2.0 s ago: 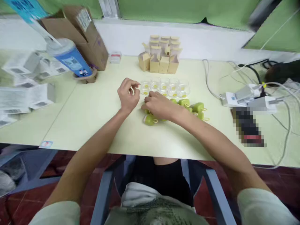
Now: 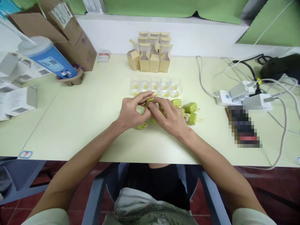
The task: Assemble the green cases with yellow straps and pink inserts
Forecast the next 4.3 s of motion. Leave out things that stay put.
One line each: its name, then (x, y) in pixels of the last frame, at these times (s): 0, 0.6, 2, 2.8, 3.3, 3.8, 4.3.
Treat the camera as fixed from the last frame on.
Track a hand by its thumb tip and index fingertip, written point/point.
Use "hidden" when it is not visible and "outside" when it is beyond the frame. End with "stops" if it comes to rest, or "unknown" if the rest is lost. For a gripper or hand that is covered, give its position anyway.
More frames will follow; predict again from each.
green case with yellow strap: (149, 101) (140, 99) (139, 109) stops
green case with yellow strap: (151, 107) (151, 107) (151, 107) (150, 95) (153, 86) (154, 91) (149, 90)
pink insert: hidden (191, 70) (186, 93) stops
pink insert: hidden hidden hidden hidden (149, 87) (146, 93) (128, 80)
left hand: (148, 108)/(155, 94) (141, 95)/(145, 94) (138, 101)/(139, 101) (139, 102)/(140, 94) (155, 94)/(151, 75) (154, 97)/(150, 87) (133, 83)/(133, 76)
right hand: (154, 109)/(145, 105) (191, 68)/(188, 64) (186, 94)/(188, 88) (150, 98)/(146, 89) (148, 87)/(146, 79) (150, 90)/(147, 90) (147, 94)/(147, 88)

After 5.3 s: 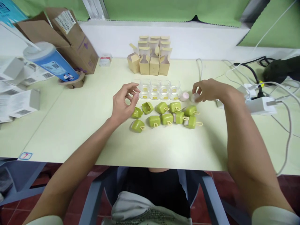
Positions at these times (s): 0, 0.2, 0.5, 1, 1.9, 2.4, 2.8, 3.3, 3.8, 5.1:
green case with yellow strap: (162, 108) (162, 108) (162, 108) (162, 104) (151, 97) (155, 99) (153, 102) (159, 109) stops
pink insert: hidden hidden hidden hidden (145, 99) (146, 101) (143, 96) (148, 99) (186, 82) (197, 98)
left hand: (140, 95)/(139, 87) (140, 94)/(139, 87) (140, 95)/(140, 88) (143, 99)/(146, 93) (146, 102)/(150, 92) (150, 103)/(152, 96) (147, 99)/(146, 91) (153, 104)/(148, 95) (144, 98)/(139, 88) (143, 98)/(143, 94)
right hand: (197, 102)/(193, 96) (194, 101)/(190, 95) (195, 99)/(193, 90) (161, 106)/(161, 103) (147, 96)/(147, 96) (151, 96)/(150, 100) (159, 95)/(154, 97) (164, 102)/(159, 106) (178, 88)/(173, 85) (194, 98)/(191, 93)

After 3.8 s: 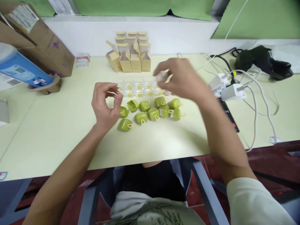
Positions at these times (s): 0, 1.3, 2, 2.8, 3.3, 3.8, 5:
green case with yellow strap: (125, 125) (125, 125) (124, 115) (146, 111) (138, 119) (139, 116) (134, 132)
pink insert: (162, 77) (178, 91) stops
pink insert: hidden hidden hidden (140, 110) (141, 115) (131, 111) (204, 83)
left hand: (125, 97)/(119, 87) (124, 97)/(124, 93) (97, 92)/(110, 88) (147, 120)/(144, 108) (146, 117)/(145, 111) (130, 108)/(134, 107) (180, 124)/(183, 108)
right hand: (158, 84)/(152, 81) (176, 92)/(173, 87) (126, 120)/(117, 113) (143, 111)/(139, 102) (146, 112)/(140, 106) (142, 111)/(132, 107) (197, 85)/(200, 79)

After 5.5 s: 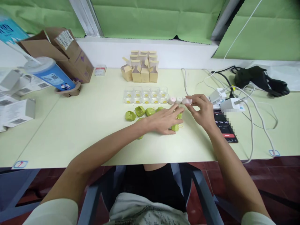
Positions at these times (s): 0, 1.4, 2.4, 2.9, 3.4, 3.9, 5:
green case with yellow strap: (179, 116) (171, 113) hidden hidden (136, 101) (129, 117) (124, 108)
green case with yellow strap: (175, 127) (161, 128) stops
pink insert: (187, 101) hidden hidden hidden hidden hidden (173, 106)
pink insert: hidden hidden (132, 109) (134, 110) (132, 104) (126, 108) (180, 105)
left hand: (176, 131)/(178, 123) (176, 124)/(172, 110) (136, 95)/(135, 105) (138, 101)/(137, 106) (133, 101)/(138, 102) (131, 100)/(135, 97) (125, 111)/(123, 106)
right hand: (185, 103)/(185, 98) (189, 103)/(181, 103) (136, 106)/(129, 96) (137, 107)/(130, 101) (135, 111)/(128, 100) (129, 118)/(127, 101) (179, 109)/(180, 105)

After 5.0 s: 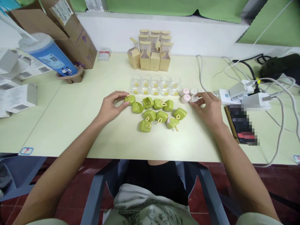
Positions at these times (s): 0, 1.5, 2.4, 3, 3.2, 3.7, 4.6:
green case with yellow strap: (172, 123) (192, 102) (187, 114) (169, 126) (173, 128) (180, 134) (180, 134)
pink insert: hidden (192, 106) (185, 106) (158, 111) (167, 107) (211, 99) (201, 98)
left hand: (132, 102)/(130, 96) (200, 115)/(194, 103) (191, 109)/(189, 106) (162, 114)/(156, 104) (175, 116)/(159, 102) (145, 86)/(144, 90) (137, 101)/(136, 104)
right hand: (191, 103)/(193, 98) (196, 105)/(192, 93) (191, 104)/(185, 104) (168, 133)/(166, 123) (175, 128)/(179, 109) (206, 102)/(210, 97) (200, 100)/(207, 94)

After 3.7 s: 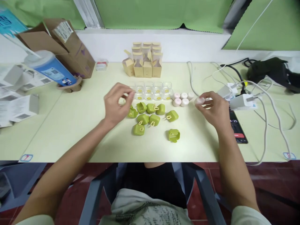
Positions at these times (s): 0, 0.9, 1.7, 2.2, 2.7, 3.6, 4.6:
green case with yellow strap: (172, 116) (172, 116) (161, 109) (147, 111) (146, 113) (141, 101) (126, 104)
pink insert: (200, 101) (192, 101) stops
pink insert: hidden hidden (164, 107) (152, 112) (152, 112) (178, 98) (176, 109)
left hand: (135, 93)/(136, 96) (130, 107)/(130, 109) (159, 121)/(161, 105) (151, 111)/(152, 106) (147, 109)/(149, 112) (145, 107)/(144, 98) (127, 110)/(126, 106)
right hand: (196, 104)/(199, 99) (190, 103)/(196, 97) (156, 113)/(161, 102) (151, 119)/(147, 103) (151, 117)/(146, 108) (173, 103)/(177, 96) (176, 115)/(175, 116)

